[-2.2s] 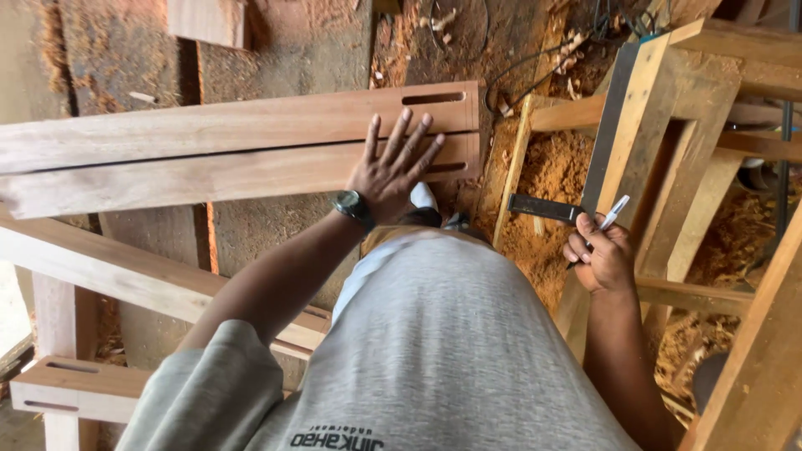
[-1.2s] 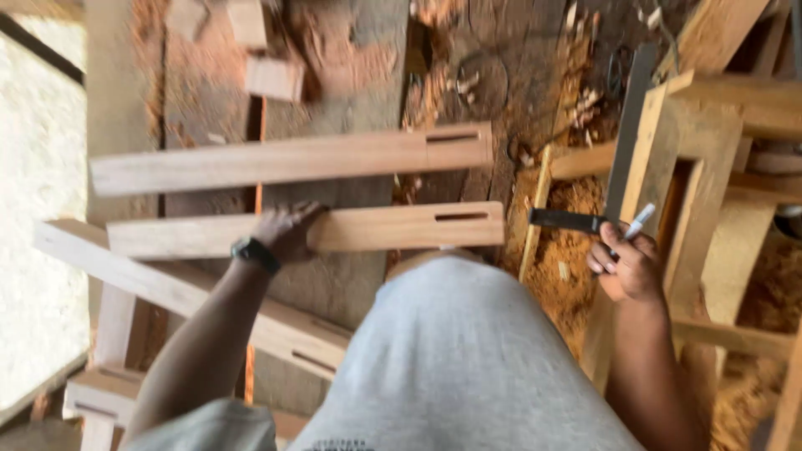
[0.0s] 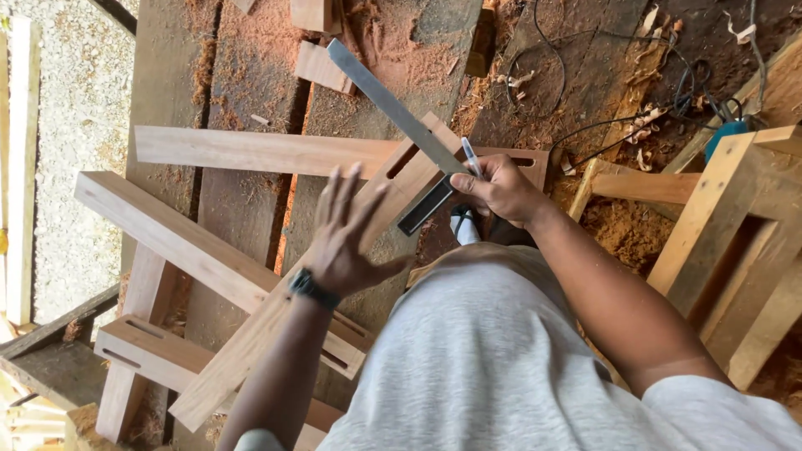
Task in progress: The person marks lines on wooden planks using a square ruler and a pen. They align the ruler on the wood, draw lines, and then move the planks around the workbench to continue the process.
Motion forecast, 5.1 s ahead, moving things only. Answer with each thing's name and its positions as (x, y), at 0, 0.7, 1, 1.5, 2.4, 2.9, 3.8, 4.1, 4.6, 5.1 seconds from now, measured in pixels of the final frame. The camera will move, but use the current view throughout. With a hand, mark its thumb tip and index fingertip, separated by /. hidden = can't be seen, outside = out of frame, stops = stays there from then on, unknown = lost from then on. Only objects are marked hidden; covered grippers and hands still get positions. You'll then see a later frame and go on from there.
metal try square with black handle: (420, 135) (413, 122) (410, 117) stops
white pen: (471, 158) (478, 153) (479, 150) (477, 153) (500, 124) (485, 126) (488, 124) (485, 127) (512, 145) (492, 130)
pale mortised plank with dark knot: (313, 269) (322, 256) stops
left hand: (412, 263)/(384, 187) (432, 208)/(453, 157) stops
right hand: (452, 178)/(458, 189) (458, 168)/(458, 178) (457, 164)/(457, 176) (460, 169)/(458, 177) (487, 124)/(475, 116) (471, 126)/(459, 118) (476, 122)/(460, 116) (474, 126)/(459, 120) (492, 146)/(479, 143) (478, 131)/(465, 123)

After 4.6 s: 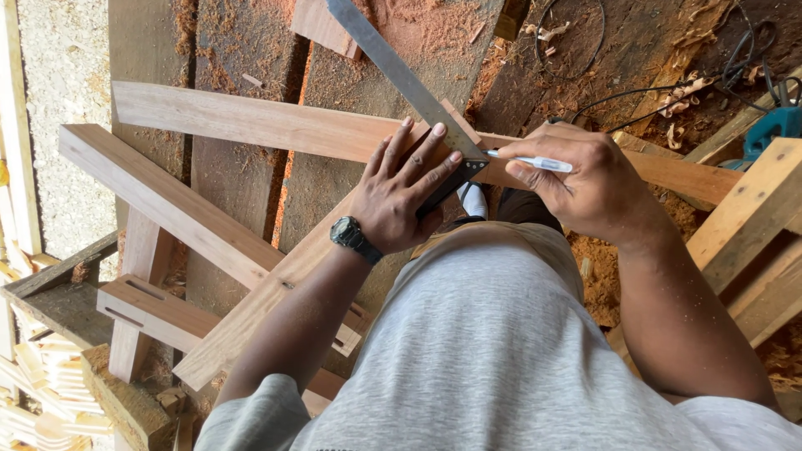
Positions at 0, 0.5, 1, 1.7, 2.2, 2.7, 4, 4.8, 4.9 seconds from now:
metal try square with black handle: (416, 98) (415, 97) (415, 95) (479, 10) outside outside stops
white pen: (533, 160) (511, 139) (547, 124) outside outside outside (573, 172) (724, 161) (714, 130)
pale mortised plank with dark knot: (307, 256) (306, 256) (308, 256) (277, 283) (286, 282) (286, 282) (300, 273) (383, 106) (374, 85)
right hand: (509, 161)/(494, 152) (495, 140)/(481, 126) (515, 137)/(505, 132) (533, 20)/(535, 34) outside outside (531, 207)/(532, 130) (648, 167)/(720, 118) (640, 149)/(701, 105)

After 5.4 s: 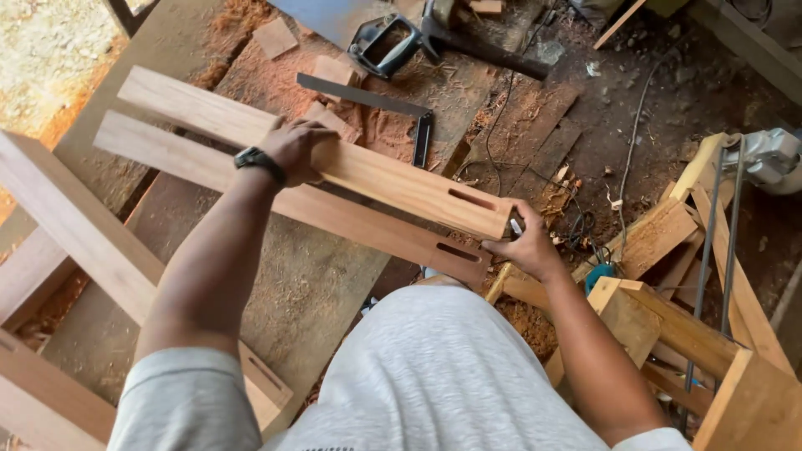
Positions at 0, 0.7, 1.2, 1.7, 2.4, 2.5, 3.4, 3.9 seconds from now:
white pen: (515, 227) (503, 234) (496, 224) (507, 218) (511, 202) (511, 200) (510, 216) (496, 223)
pale mortised plank with dark knot: (320, 157) (277, 154) (260, 178) (281, 183) (290, 185) (289, 184) (314, 163) (322, 166)
left hand: (317, 181)/(340, 134) (316, 196)/(278, 117) (387, 211)/(333, 164) (380, 216)/(322, 188) (369, 229)/(307, 193) (370, 229)/(310, 192) (433, 227)/(409, 189) (324, 254)/(285, 253)
right hand: (483, 249)/(501, 206) (402, 258)/(448, 162) (425, 285)/(453, 171) (460, 231)/(437, 198) (457, 232)/(433, 196) (457, 231)/(434, 195) (489, 245)/(496, 200) (485, 246)/(484, 205)

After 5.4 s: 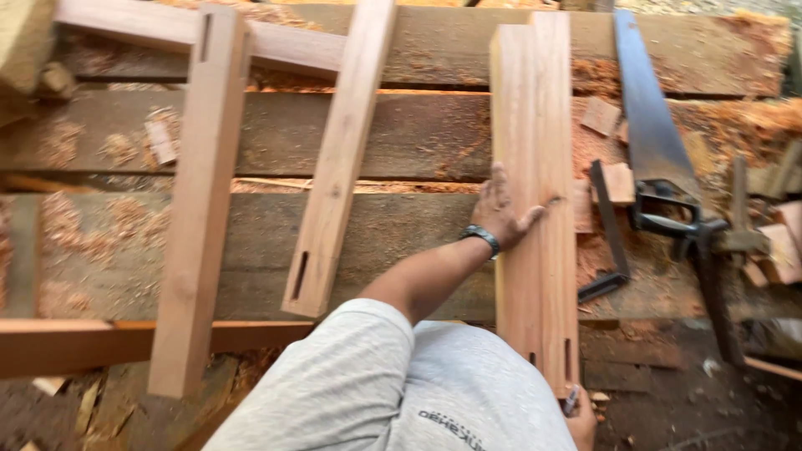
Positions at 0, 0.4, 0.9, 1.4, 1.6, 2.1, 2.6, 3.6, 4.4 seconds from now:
white pen: (570, 401) (623, 410) (603, 348) (556, 351) (528, 337) (483, 328) (560, 366) (566, 420) (586, 420)
pale tapered mortised plank: (345, 144) (345, 144) (345, 144) (331, 143) (331, 133) (325, 135) (346, 133) (347, 108) (383, 139)
left hand: (541, 208)/(495, 166) (348, 167)/(353, 155) (266, 270)/(267, 267) (304, 309)/(290, 285) (309, 312)/(288, 284) (299, 311)/(276, 281) (325, 272)/(299, 241) (339, 240)/(307, 197) (422, 271)/(377, 232)
right hand: (550, 398)/(569, 380) (603, 392)/(603, 397) (574, 337)/(587, 331) (527, 344)/(540, 329) (506, 336)/(520, 320) (459, 334)/(473, 319) (537, 360)/(552, 349) (566, 387)/(565, 386) (608, 388)/(574, 383)

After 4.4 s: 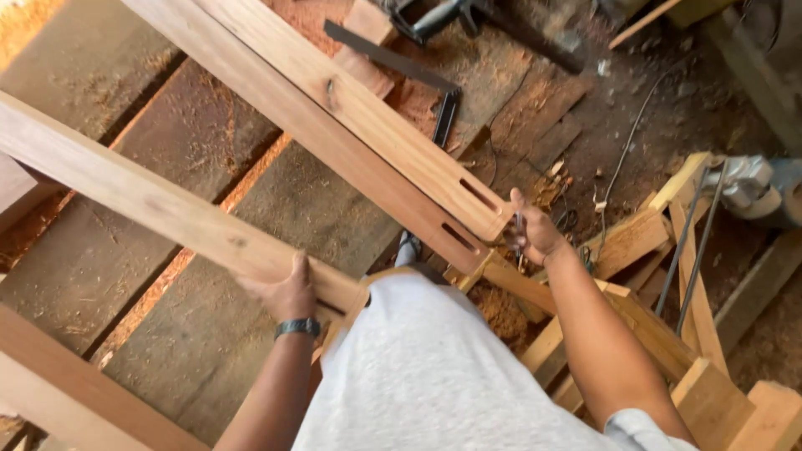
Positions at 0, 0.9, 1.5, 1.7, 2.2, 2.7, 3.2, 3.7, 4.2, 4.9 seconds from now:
white pen: (519, 232) (541, 212) (513, 258) (497, 262) (455, 259) (402, 261) (394, 267) (394, 267) (390, 275) (442, 276)
pale mortised plank with dark knot: (341, 98) (330, 85) (289, 160) (275, 180) (253, 200) (195, 177) (196, 175) (200, 174) (196, 182) (204, 181)
pale tapered mortised plank: (150, 203) (168, 212) (168, 212) (168, 212) (168, 212) (164, 201) (158, 204) (155, 196) (168, 205) (191, 244)
left hand: (303, 265)/(237, 277) (337, 103)/(341, 115) (311, 172)/(314, 169) (290, 194)/(296, 189) (236, 224)/(249, 245) (281, 217)/(258, 189) (277, 212)/(255, 184) (254, 198)/(228, 174) (253, 237)/(207, 249) (270, 292)/(302, 294)
right hand: (510, 196)/(492, 214) (513, 213)/(519, 221) (487, 279)/(484, 254) (472, 285)/(468, 257) (437, 273)/(439, 273) (379, 272)/(383, 266) (376, 275)/(376, 273) (377, 286)/(373, 269) (380, 278)/(381, 274) (429, 275)/(427, 273)

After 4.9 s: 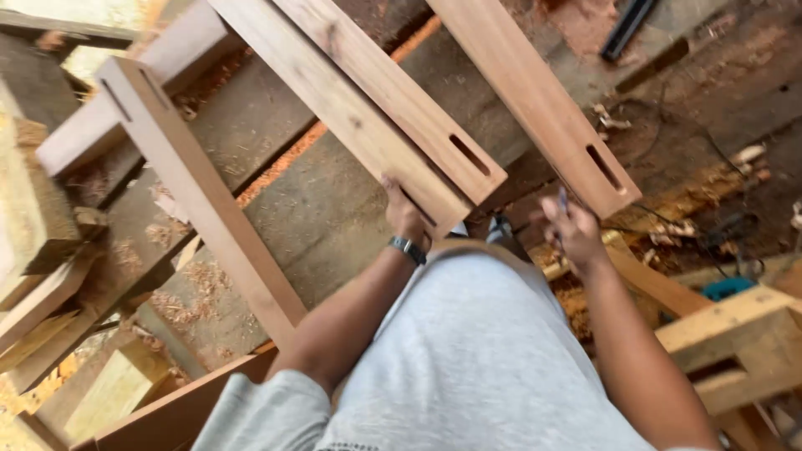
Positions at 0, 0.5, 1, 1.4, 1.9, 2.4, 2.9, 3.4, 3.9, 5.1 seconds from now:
white pen: (563, 204) (589, 218) (557, 224) (415, 173) (336, 74) (238, 129) (261, 147) (603, 207) (531, 322) (473, 204)
pale mortised plank with dark knot: (351, 50) (351, 50) (351, 50) (351, 50) (351, 50) (351, 50) (351, 50) (351, 50) (351, 50) (341, 27)
pale tapered mortised plank: (328, 100) (321, 117) (302, 88) (302, 88) (302, 65) (208, 109) (160, 146) stops
thick tan mortised plank: (213, 219) (213, 219) (213, 219) (235, 222) (253, 214) (163, 280) (181, 253) (294, 216) (392, 174) (310, 55)
left hand: (387, 153)/(412, 177) (403, 208)/(381, 209) (295, 207)/(300, 201) (218, 258)/(189, 269) (239, 227)/(221, 227) (151, 309)/(148, 305) (155, 327)/(125, 301) (277, 253)/(279, 191) (358, 188)/(363, 159) (329, 118)/(392, 48)
right hand: (547, 197)/(544, 199) (561, 226)/(566, 222) (548, 230)/(569, 246) (393, 201)/(412, 173) (322, 118)/(344, 87) (222, 161)/(240, 135) (242, 148)/(252, 154) (528, 219)/(612, 120) (503, 305)/(525, 289) (443, 197)/(451, 202)

